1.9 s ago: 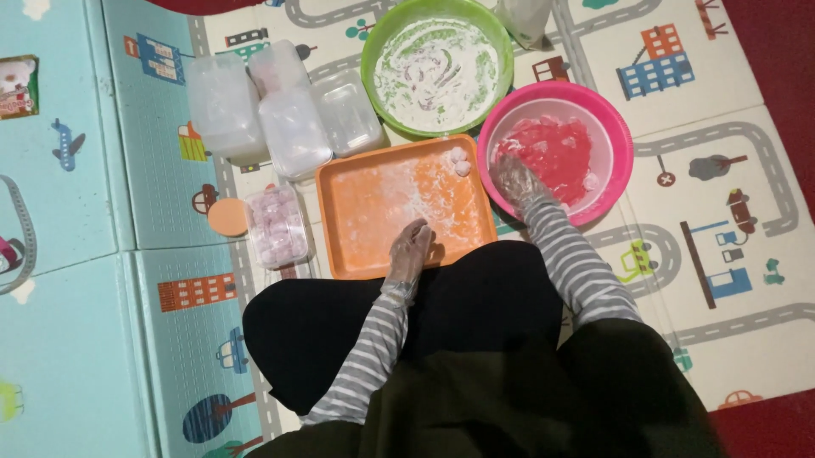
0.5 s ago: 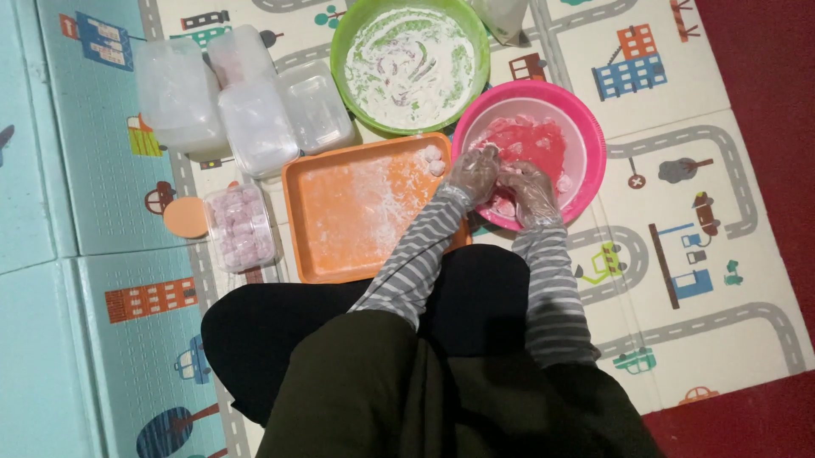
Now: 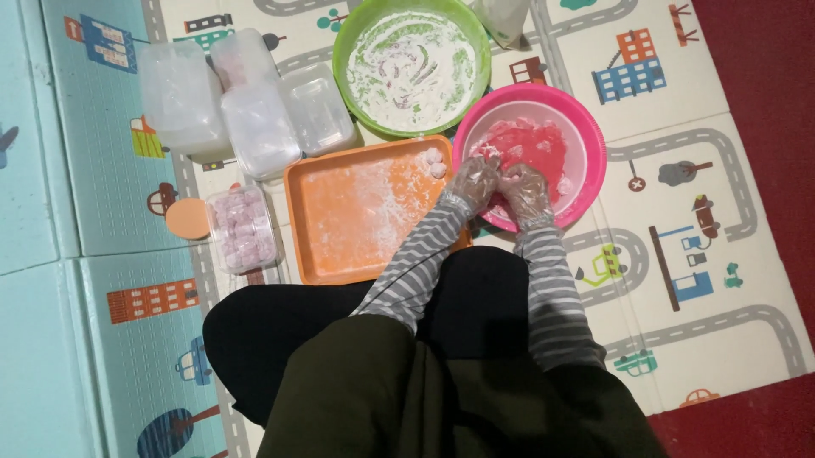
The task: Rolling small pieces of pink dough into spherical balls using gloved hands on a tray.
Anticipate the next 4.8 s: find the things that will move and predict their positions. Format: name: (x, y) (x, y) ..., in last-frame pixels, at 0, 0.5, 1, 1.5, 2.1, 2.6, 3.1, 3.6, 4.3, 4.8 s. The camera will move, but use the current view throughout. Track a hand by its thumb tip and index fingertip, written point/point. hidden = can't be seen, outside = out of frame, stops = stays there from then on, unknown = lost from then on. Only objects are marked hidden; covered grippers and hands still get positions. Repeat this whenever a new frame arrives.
small piece of pink dough: hidden (515, 196) (493, 190) (396, 263) (364, 287) (370, 274) (387, 255) (376, 255) (356, 274) (354, 287)
left hand: (504, 179)/(502, 173) (512, 170)/(507, 167) (486, 184)/(489, 167) (395, 263)/(387, 246) (352, 291)/(351, 261) (386, 273)/(371, 256) (392, 260)/(382, 245) (372, 262)/(366, 246) (368, 273)/(354, 253) (354, 291)/(346, 276)
right hand: (502, 174)/(499, 172) (518, 188)/(526, 181) (500, 206)/(496, 187) (393, 261)/(394, 243) (358, 298)/(365, 275) (371, 282)/(375, 268) (465, 221)/(465, 206) (482, 188)/(483, 177) (347, 284)/(354, 261) (370, 285)/(367, 264)

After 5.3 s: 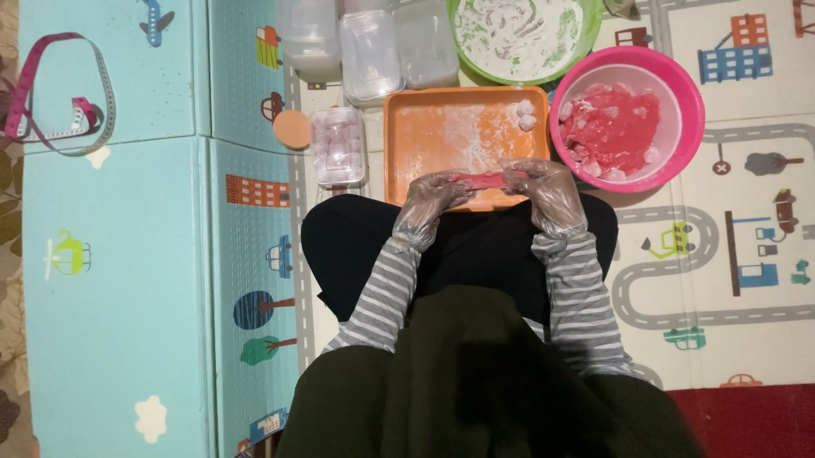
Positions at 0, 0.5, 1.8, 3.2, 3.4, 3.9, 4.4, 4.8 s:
small piece of pink dough: (481, 181) (479, 159) (477, 175) (472, 170) (470, 172) (486, 169) (483, 167) (471, 170)
left hand: (467, 186)/(464, 173) (487, 169)/(480, 155) (468, 176)/(460, 169) (487, 180)/(478, 160) (478, 176)/(473, 167) (471, 172)/(462, 163) (471, 167)/(470, 162) (481, 173)/(470, 160)
right hand: (506, 179)/(509, 158) (490, 175)/(491, 149) (488, 179)/(496, 160) (470, 176)/(479, 153) (470, 176)/(476, 159) (499, 169)/(508, 152) (492, 167)/(493, 154) (482, 179)/(491, 153)

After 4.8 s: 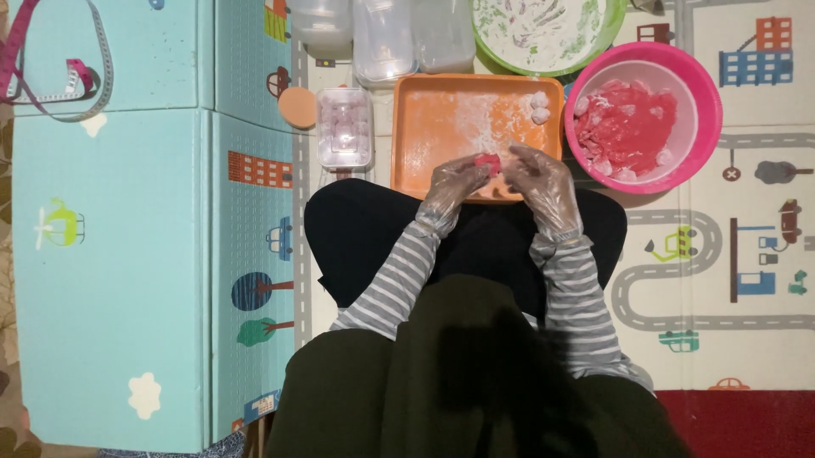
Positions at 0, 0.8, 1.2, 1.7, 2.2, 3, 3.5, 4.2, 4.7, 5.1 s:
small piece of pink dough: (488, 163) (499, 172) (504, 171) (496, 162) (493, 176) (504, 177) (504, 176) (486, 168) (487, 173) (491, 174)
left hand: (498, 166)/(487, 152) (484, 173)/(478, 164) (487, 172)/(482, 164) (497, 168)/(487, 158) (493, 175)/(486, 166) (487, 177)/(481, 169) (493, 180)/(485, 172) (497, 177)/(487, 165) stops
right hand: (499, 174)/(510, 146) (507, 179)/(518, 156) (522, 180)/(530, 156) (505, 178)/(505, 149) (489, 193)/(500, 151) (509, 180)/(522, 162) (512, 177)/(522, 164) (503, 187)/(501, 158) (479, 182)/(484, 160) (498, 175)/(503, 154)

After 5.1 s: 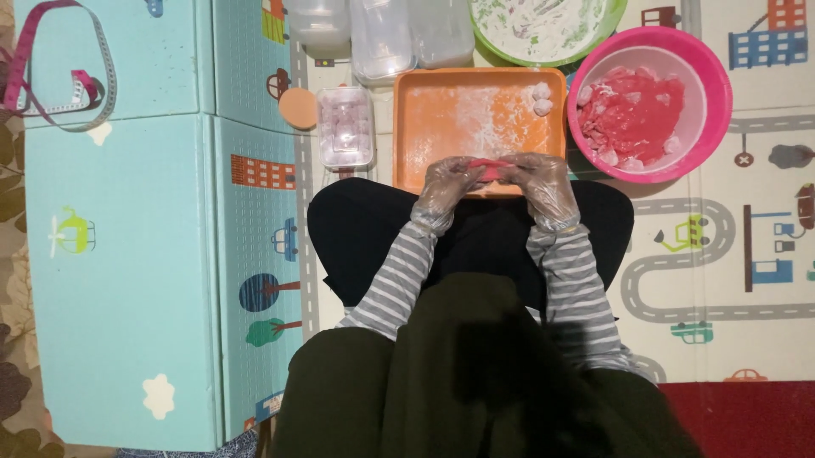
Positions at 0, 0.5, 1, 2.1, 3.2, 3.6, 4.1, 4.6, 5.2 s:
small piece of pink dough: (490, 169) (496, 168) (494, 158) (491, 156) (501, 151) (495, 145) (492, 151) (493, 154) (503, 152)
left hand: (490, 165)/(481, 158) (480, 167)/(474, 162) (498, 164)/(490, 154) (489, 153)/(480, 147) (472, 149)/(470, 146) (497, 154)/(486, 141) (492, 158)/(485, 142) (486, 150)/(476, 144) (473, 148)/(469, 146)
right hand: (497, 169)/(501, 148) (513, 167)/(521, 151) (506, 176)/(506, 147) (495, 159)/(506, 137) (522, 156)/(526, 131) (504, 163)/(502, 133) (491, 164)/(511, 129) (495, 155)/(506, 137) (521, 156)/(533, 135)

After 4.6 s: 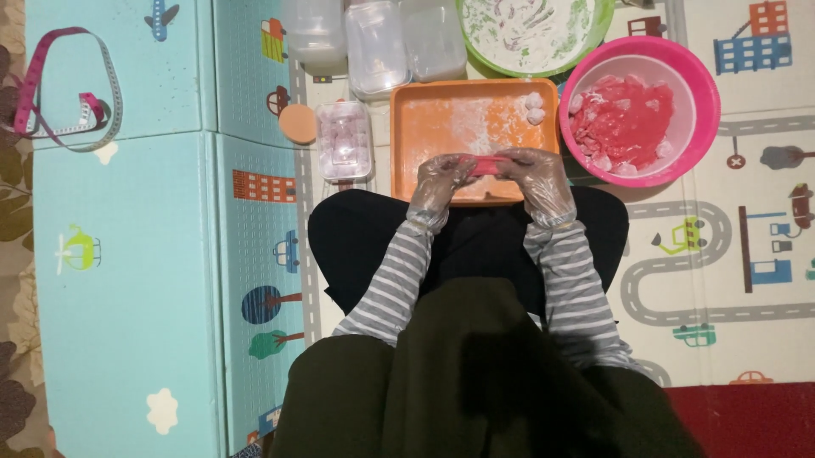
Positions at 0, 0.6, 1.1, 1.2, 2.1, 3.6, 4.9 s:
left hand: (478, 160)/(469, 154) (466, 158)/(462, 157) (490, 158)/(482, 152) (498, 161)/(484, 153) (477, 164)/(470, 158) (484, 162)/(474, 154) (478, 165)/(471, 158)
right hand: (486, 164)/(497, 147) (512, 165)/(523, 144) (503, 172)/(501, 142) (497, 173)/(497, 143) (499, 168)/(502, 147) (497, 179)/(493, 139) (518, 161)/(527, 146)

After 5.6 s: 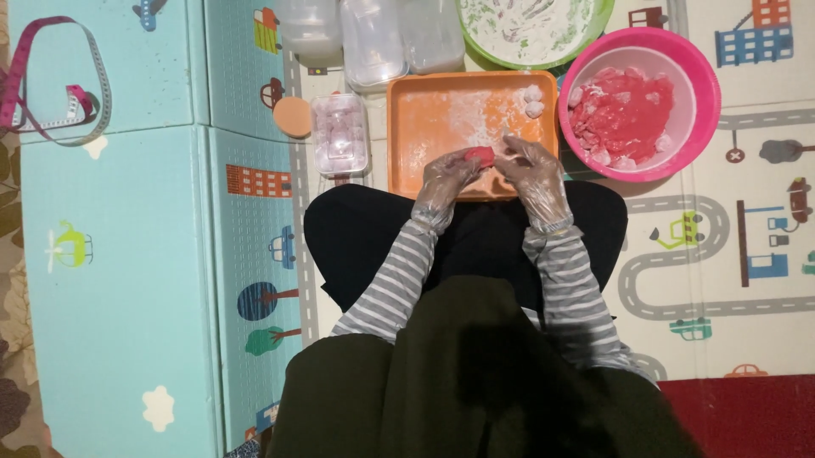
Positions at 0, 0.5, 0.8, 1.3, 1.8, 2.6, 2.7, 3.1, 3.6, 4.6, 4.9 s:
small piece of pink dough: (480, 155) (484, 162) (491, 161) (495, 158) (488, 153) (482, 159) (482, 159) (463, 176) (472, 166) (478, 181) hidden
left hand: (481, 158)/(472, 149) (474, 163)/(468, 155) (469, 162)/(465, 154) (466, 158)/(459, 153) (485, 162)/(479, 151) (482, 167)/(475, 155) (475, 158)/(478, 149) (426, 147)/(475, 141) (425, 147)/(481, 136) (417, 155)/(477, 136) (432, 155)/(485, 141)
right hand: (493, 163)/(506, 136) (488, 162)/(496, 146) (501, 162)/(508, 144) (517, 161)/(521, 139) (503, 162)/(493, 138) (470, 170)/(482, 147) (471, 164)/(485, 147) (461, 188)/(459, 168) (465, 179)/(473, 145) (476, 210)/(483, 174) (452, 216)/(454, 182)

